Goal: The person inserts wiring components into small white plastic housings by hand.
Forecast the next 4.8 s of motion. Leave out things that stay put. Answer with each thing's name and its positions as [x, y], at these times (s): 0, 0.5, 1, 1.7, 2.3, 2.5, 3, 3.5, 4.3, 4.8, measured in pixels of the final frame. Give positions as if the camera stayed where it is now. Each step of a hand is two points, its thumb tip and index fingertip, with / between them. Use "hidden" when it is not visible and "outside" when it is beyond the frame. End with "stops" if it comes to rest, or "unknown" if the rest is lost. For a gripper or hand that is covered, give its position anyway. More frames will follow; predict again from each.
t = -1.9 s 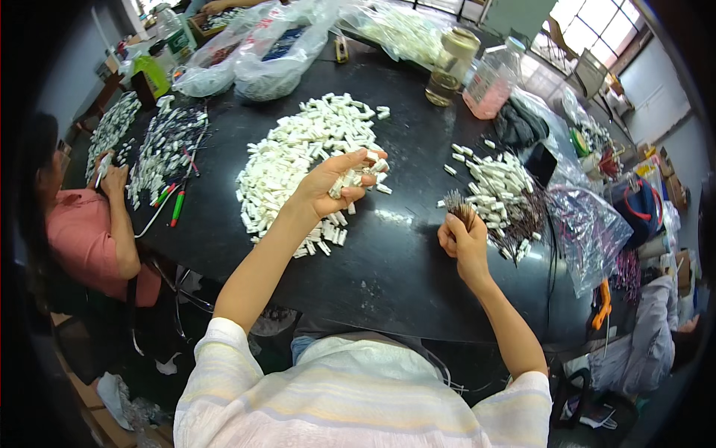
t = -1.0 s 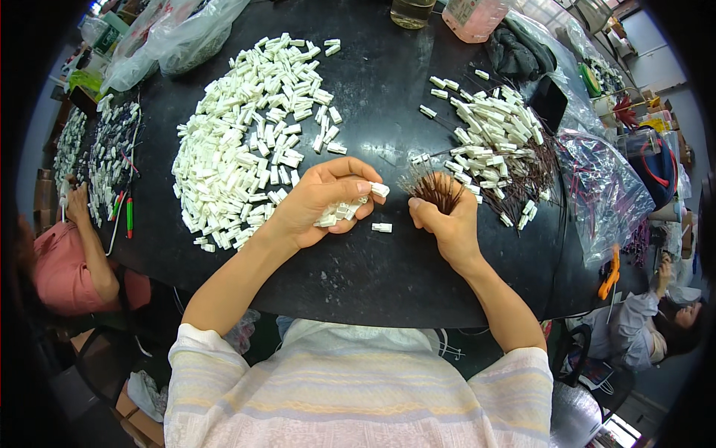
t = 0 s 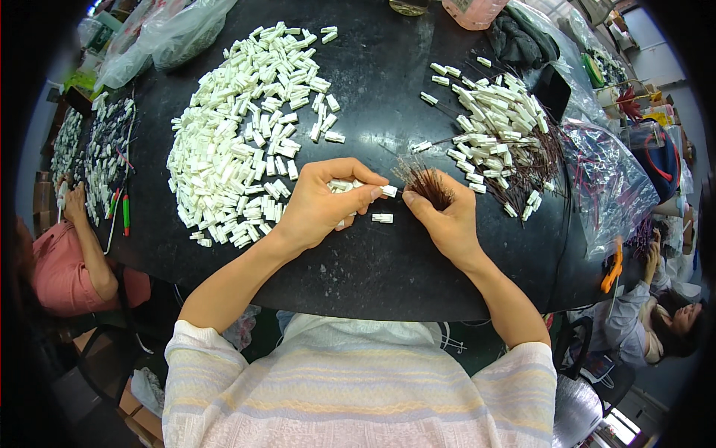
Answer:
bundle of brown wires: [427, 185] [448, 172] [438, 173] [438, 175] [432, 183] [428, 185] [421, 186] [448, 171] [439, 172] [433, 173]
handful of white plastic housings: [345, 196] [340, 193] [340, 200] [338, 199] [334, 204] [333, 206] [344, 201] [333, 192] [329, 190] [328, 186]
left hand: [376, 192]/[382, 185] [361, 172]/[380, 168] [363, 166]/[381, 170] [364, 169]/[381, 167] [370, 176]/[381, 174] [373, 186]/[381, 179] [376, 185]/[378, 188] [355, 171]/[371, 168] [347, 158]/[360, 159] [341, 146]/[367, 155]
right hand: [409, 195]/[409, 192] [427, 177]/[427, 180] [423, 178]/[422, 185] [419, 182]/[418, 187] [410, 194]/[409, 190] [406, 197]/[407, 192] [401, 198]/[401, 193] [429, 173]/[427, 179] [419, 179]/[420, 182] [416, 180]/[416, 182]

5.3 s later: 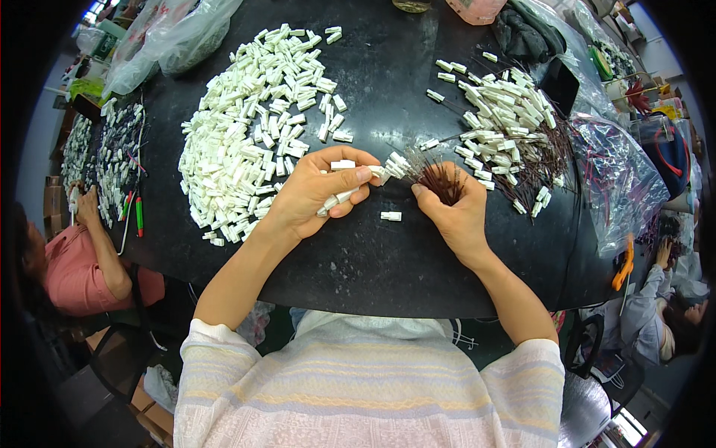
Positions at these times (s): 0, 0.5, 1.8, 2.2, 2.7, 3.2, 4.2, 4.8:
bundle of brown wires: [439, 180] [436, 183] [437, 181] [436, 181] [432, 182] [425, 185] [438, 178] [429, 181]
handful of white plastic housings: [339, 194] [346, 192] [349, 207] [354, 209] [357, 209] [361, 213] [342, 196] [341, 192]
left hand: [368, 172]/[375, 165] [381, 188]/[382, 183] [363, 158]/[377, 195] [373, 163]/[381, 199] [375, 166]/[384, 197] [390, 183]/[389, 205] [366, 173]/[379, 169] [374, 180]/[385, 175]

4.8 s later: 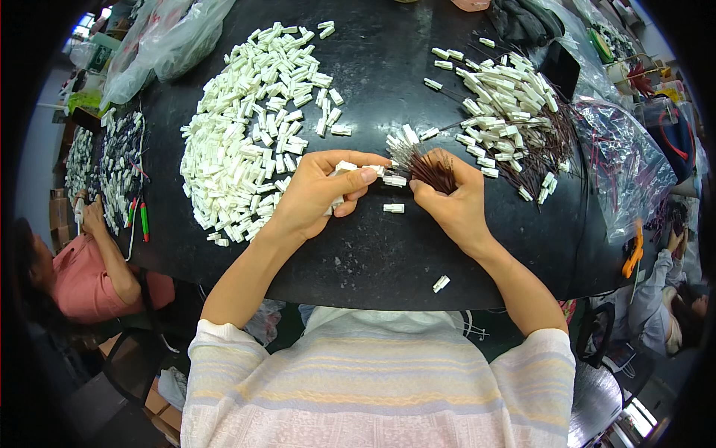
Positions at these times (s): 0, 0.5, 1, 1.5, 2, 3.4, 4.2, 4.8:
bundle of brown wires: [431, 171] [428, 173] [439, 154] [438, 150] [437, 162] [432, 170] [557, 80] [610, 67]
small white plastic housing: hidden hidden [330, 209] [365, 233] stops
left hand: [374, 173]/[385, 166] [382, 186]/[391, 177] [366, 162]/[384, 148] [350, 148]/[374, 154] [371, 167]/[378, 157] [385, 188]/[391, 176] [379, 171]/[387, 170] [373, 164]/[389, 157]
right hand: [418, 183]/[420, 174] [415, 185]/[415, 179] [426, 166]/[426, 161] [429, 160]/[429, 161] [421, 170]/[420, 169] [413, 180]/[414, 175] [555, 85]/[550, 94] [606, 74]/[600, 77]

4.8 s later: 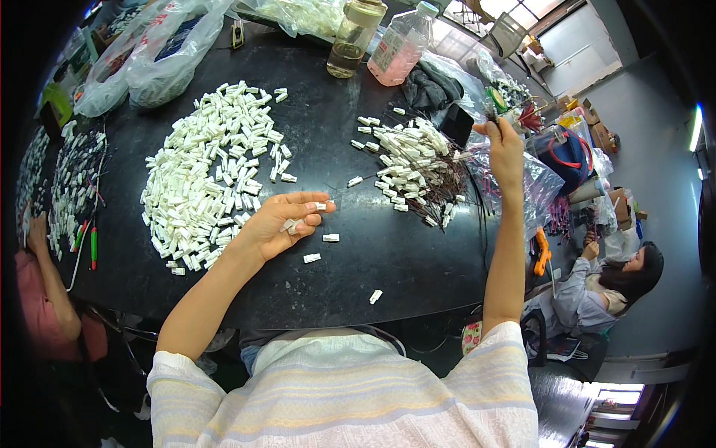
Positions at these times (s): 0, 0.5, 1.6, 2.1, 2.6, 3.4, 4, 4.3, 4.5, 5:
bundle of brown wires: [493, 115] [505, 114] [389, 191] [347, 204] [350, 210] [366, 204] [357, 209] [371, 192] [378, 188] [366, 199]
handful of white plastic housings: [291, 226] [294, 224] [303, 224] [303, 220] [300, 227] [293, 220] [298, 222] [296, 217] [294, 219] [286, 212]
left hand: [315, 203]/[325, 200] [314, 199]/[322, 208] [328, 205]/[339, 206] [330, 213]/[330, 211] [328, 221]/[325, 215] [319, 212]/[324, 216] [325, 215]/[329, 224] [299, 202]/[321, 194] [299, 199]/[313, 195] [312, 199]/[320, 193]
right hand: [490, 121]/[486, 124] [500, 119]/[491, 124] [370, 198]/[373, 202] [340, 212]/[336, 225] [342, 214]/[334, 227] [348, 219]/[353, 223] [341, 223]/[345, 225] [357, 201]/[357, 202] [365, 195]/[361, 198] [354, 208]/[354, 209]

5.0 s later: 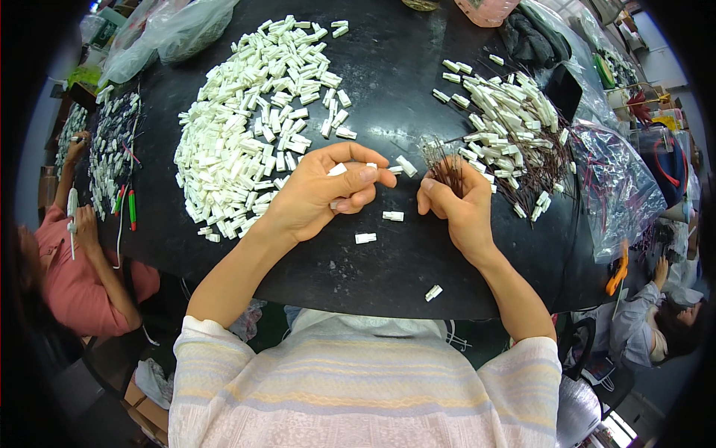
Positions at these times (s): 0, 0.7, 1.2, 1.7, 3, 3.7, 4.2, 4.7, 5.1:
bundle of brown wires: [446, 171] [436, 182] [438, 179] [441, 174] [446, 156] [440, 169] [434, 178] [421, 184] [448, 153]
handful of white plastic housings: [339, 179] [339, 177] [343, 187] [351, 190] [345, 182] [337, 177] [344, 185] [351, 187] [354, 185]
left hand: [374, 166]/[387, 156] [378, 180]/[387, 174] [386, 193]/[391, 185] [370, 161]/[387, 158] [352, 154]/[379, 154] [368, 166]/[386, 166] [379, 181]/[382, 177] [384, 191]/[393, 185] [367, 161]/[390, 155]
right hand: [429, 181]/[429, 182] [417, 192]/[421, 195] [420, 193]/[419, 191] [422, 184]/[423, 179] [438, 166]/[431, 166] [424, 179]/[422, 176] [417, 186]/[420, 186] [408, 195]/[410, 185] [442, 164]/[434, 163]

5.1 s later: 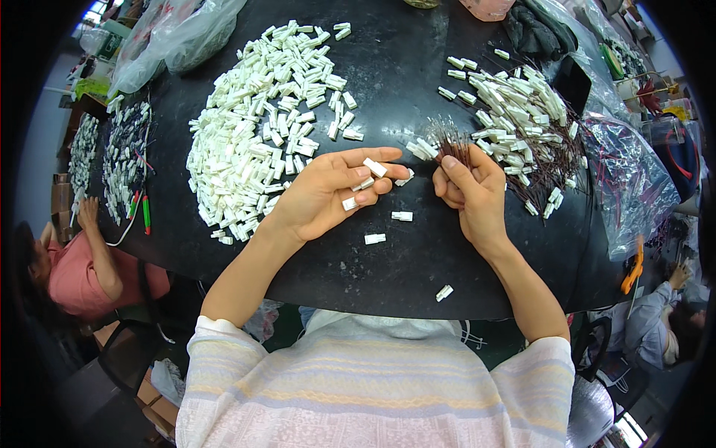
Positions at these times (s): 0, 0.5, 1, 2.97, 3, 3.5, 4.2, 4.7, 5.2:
bundle of brown wires: [453, 150] [446, 165] [438, 175] [435, 182] [436, 183] [433, 182] [437, 173] [445, 160] [443, 171]
handful of white plastic housings: [360, 186] [364, 182] [348, 197] [351, 201] [352, 202] [349, 182] hidden hidden hidden
left hand: [372, 162]/[395, 155] [378, 170]/[386, 164] [375, 170]/[387, 171] [374, 170]/[386, 172] [374, 170]/[386, 171] [380, 172]/[389, 174] [385, 172]/[398, 178] [358, 147]/[376, 165] [375, 170]/[395, 169]
right hand: [447, 161]/[440, 161] [431, 176]/[432, 176] [427, 187]/[433, 188] [424, 191]/[424, 192] [423, 192]/[424, 192] [421, 191]/[422, 192] [423, 182]/[423, 184] [435, 169]/[432, 174] [427, 180]/[427, 180]

